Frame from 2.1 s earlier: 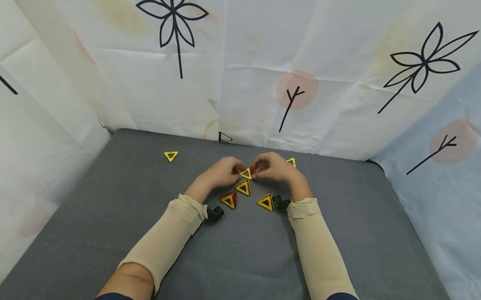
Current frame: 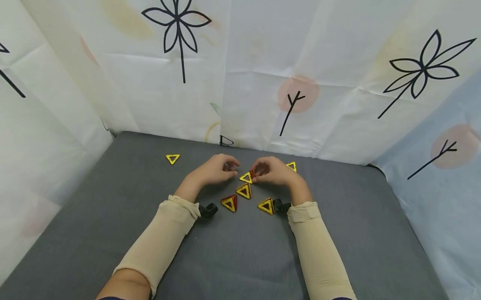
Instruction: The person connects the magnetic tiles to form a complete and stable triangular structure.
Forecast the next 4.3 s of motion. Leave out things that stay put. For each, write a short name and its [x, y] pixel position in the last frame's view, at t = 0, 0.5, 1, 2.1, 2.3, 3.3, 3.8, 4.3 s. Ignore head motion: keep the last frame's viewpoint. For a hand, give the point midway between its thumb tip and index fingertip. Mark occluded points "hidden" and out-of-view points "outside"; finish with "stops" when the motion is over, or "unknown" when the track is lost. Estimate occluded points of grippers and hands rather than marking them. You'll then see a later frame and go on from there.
yellow triangular magnetic tile: [173, 158] [173, 158] [173, 159] [172, 157] [173, 157] [192, 156] [208, 157] [227, 162]
left hand: [237, 170] [201, 151] [175, 152] [172, 157] [173, 157] [191, 157] [208, 160] [227, 164]

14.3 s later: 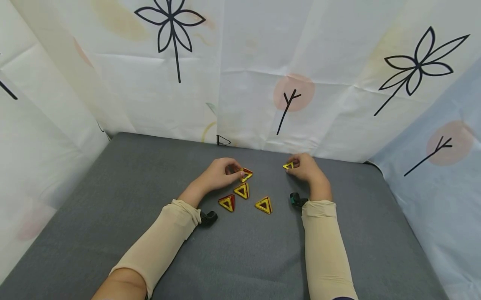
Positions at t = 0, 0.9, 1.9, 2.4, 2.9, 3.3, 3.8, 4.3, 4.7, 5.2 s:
yellow triangular magnetic tile: [289, 166] [289, 167] [280, 168] [263, 167] [250, 172] stops
right hand: [286, 167] [285, 169] [278, 166] [261, 166] [249, 171] stops

